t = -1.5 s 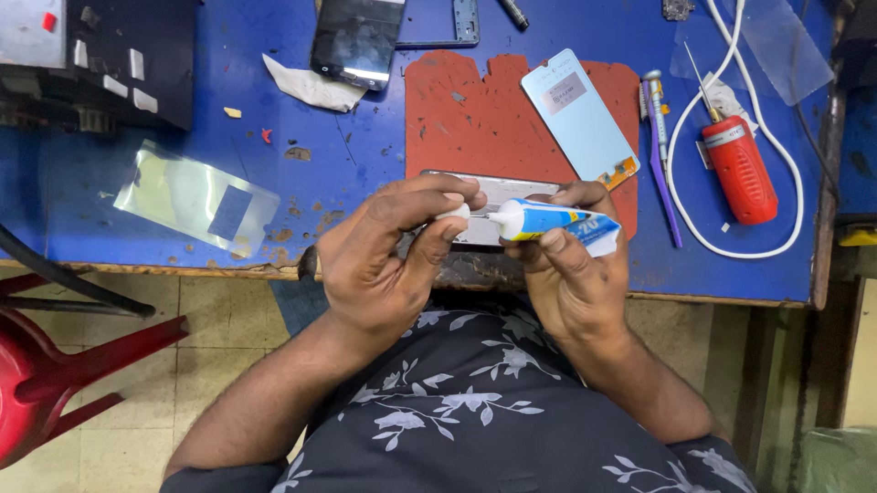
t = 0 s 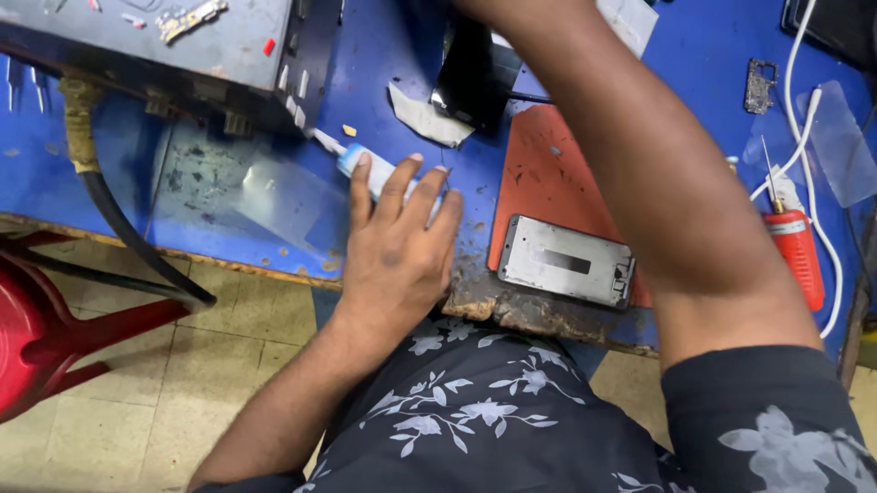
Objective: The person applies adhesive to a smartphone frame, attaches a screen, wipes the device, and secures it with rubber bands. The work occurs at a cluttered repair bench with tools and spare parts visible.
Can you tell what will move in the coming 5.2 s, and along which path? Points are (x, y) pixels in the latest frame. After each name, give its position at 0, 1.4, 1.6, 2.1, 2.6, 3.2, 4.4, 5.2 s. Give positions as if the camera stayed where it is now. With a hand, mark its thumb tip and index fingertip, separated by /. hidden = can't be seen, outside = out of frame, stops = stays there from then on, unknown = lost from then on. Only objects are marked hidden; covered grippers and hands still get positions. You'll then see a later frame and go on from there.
blue and white glue tube: (384, 178) (398, 211) stops
black glue tube with yellow label: hidden (563, 344) (564, 346) (600, 305) (646, 271) (565, 272) (564, 270) (573, 271)
small white glue cap: (325, 140) (351, 164) stops
left hand: (447, 228)/(449, 195) (545, 366)/(542, 328) (552, 366)/(542, 327) (507, 293)/(520, 285) (504, 299)/(516, 283) (523, 304)/(533, 282) stops
right hand: (488, 37)/(483, 17) (645, 370)/(585, 316) (586, 342)/(568, 313) (611, 328)/(607, 278) (637, 288)/(656, 262) (568, 286)/(582, 261) (568, 284)/(581, 260) (579, 283)/(591, 262)

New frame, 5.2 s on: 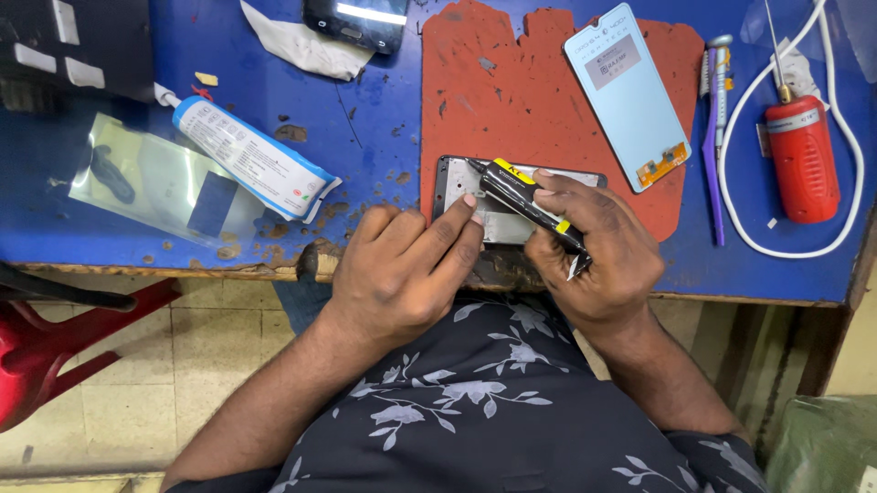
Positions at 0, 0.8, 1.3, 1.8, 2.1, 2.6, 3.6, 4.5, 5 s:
black glue tube with yellow label: (529, 204) (546, 206) (548, 208) (547, 208) (554, 209) (567, 212) (611, 218) (598, 217) (611, 219)
right hand: (538, 217)/(550, 192) (560, 220)/(571, 196) (561, 221)/(572, 198) (558, 220)/(572, 197) (568, 223)/(580, 198) (578, 226)/(592, 203) (617, 228)/(638, 204) (604, 226)/(624, 208) (617, 232)/(638, 209)

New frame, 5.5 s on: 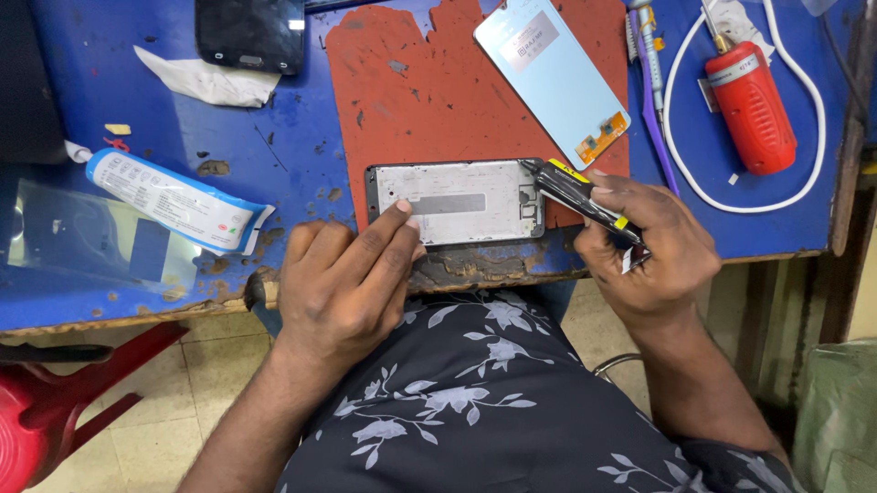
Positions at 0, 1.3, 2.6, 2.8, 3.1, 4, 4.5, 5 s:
black glue tube with yellow label: (586, 201) (608, 207) (610, 222) (610, 227) (611, 235) (614, 270) (455, 196) (450, 200)
left hand: (414, 245)/(410, 225) (418, 246)/(414, 225) (416, 246)/(414, 223) (416, 246)/(413, 225) (417, 246)/(414, 226) (415, 244)/(412, 224) (397, 251)/(389, 227) (384, 249)/(376, 229)
right hand: (590, 209)/(606, 188) (615, 209)/(629, 189) (620, 231)/(632, 206) (614, 236)/(630, 212) (619, 243)/(631, 218) (622, 277)/(639, 249) (470, 211)/(475, 178) (462, 212)/(467, 179)

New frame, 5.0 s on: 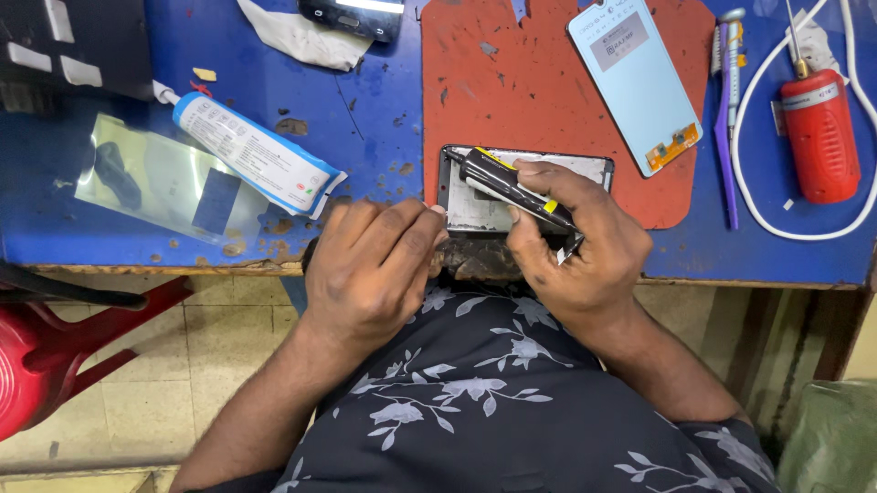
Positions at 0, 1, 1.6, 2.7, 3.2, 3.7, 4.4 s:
black glue tube with yellow label: (514, 192) (517, 204) (517, 216) (521, 235) (518, 239) (515, 242) (515, 251)
left hand: (437, 232)/(437, 211) (436, 229)/(433, 206) (437, 226)/(429, 205) (434, 231)/(428, 208) (433, 232)/(425, 212) (440, 238)/(434, 225) (430, 206)/(424, 217)
right hand: (522, 205)/(538, 172) (521, 217)/(535, 185) (521, 228)/(533, 198) (523, 242)/(533, 214) (520, 249)/(533, 220) (518, 252)/(529, 223) (515, 259)/(526, 231)

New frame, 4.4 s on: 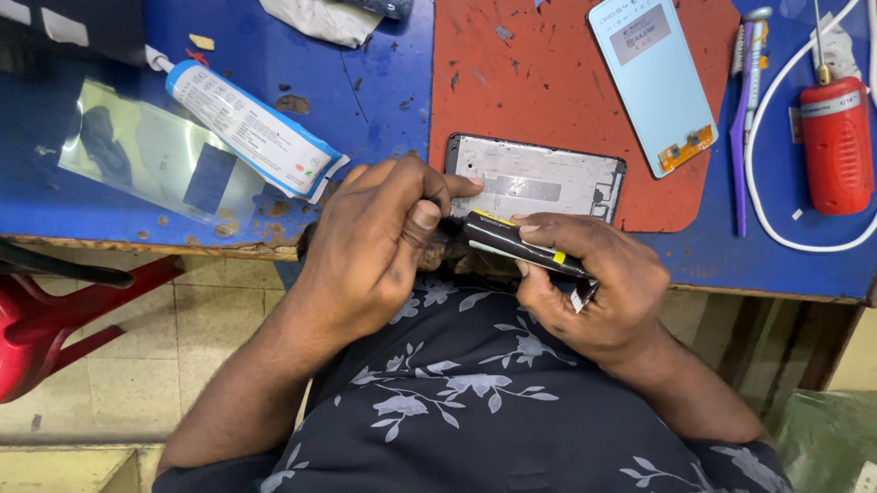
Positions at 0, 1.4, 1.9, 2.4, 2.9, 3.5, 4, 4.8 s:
black glue tube with yellow label: (525, 246) (537, 224) (543, 225) (546, 225) (553, 225) (554, 226) (561, 226) (575, 228)
left hand: (442, 195)/(434, 206) (433, 200)/(427, 210) (431, 201)/(426, 212) stops
right hand: (523, 255)/(537, 227) (535, 239)/(542, 202) (546, 239)/(550, 203) (550, 240)/(553, 203) (552, 238)/(558, 202) (553, 239)/(560, 202) (561, 241)/(566, 203) (574, 245)/(586, 210)

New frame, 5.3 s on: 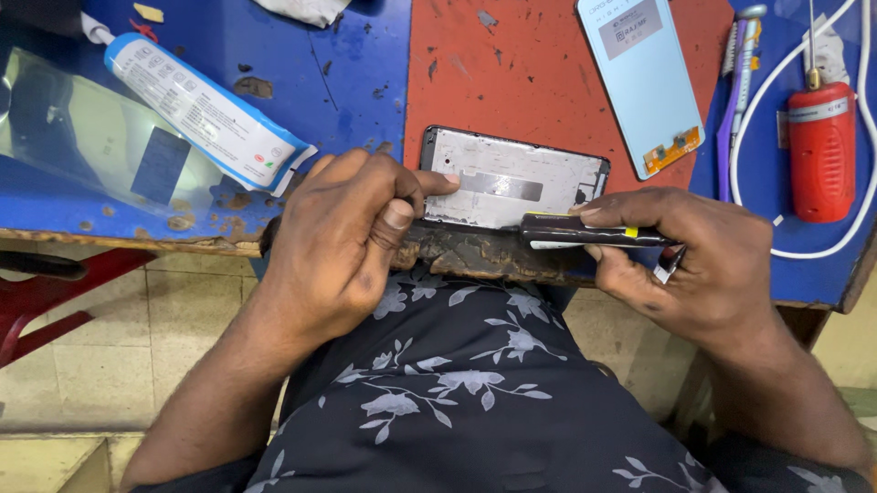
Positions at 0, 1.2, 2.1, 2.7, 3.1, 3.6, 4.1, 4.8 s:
black glue tube with yellow label: (595, 233) (651, 240) (679, 243) (690, 241) (690, 232) (697, 222) (792, 201) (689, 205)
left hand: (418, 195)/(409, 212) (415, 190)/(402, 210) (427, 187)/(406, 211) (425, 185)/(408, 209) (428, 188)/(408, 209) (430, 186)/(409, 212) (424, 219)/(402, 220) (477, 235)/(451, 224)
right hand: (596, 242)/(610, 214) (649, 253)/(661, 223) (668, 264)/(682, 229) (680, 246)/(699, 218) (678, 243)/(699, 211) (689, 225)/(710, 194) (775, 206)/(865, 165) (678, 211)/(776, 170)

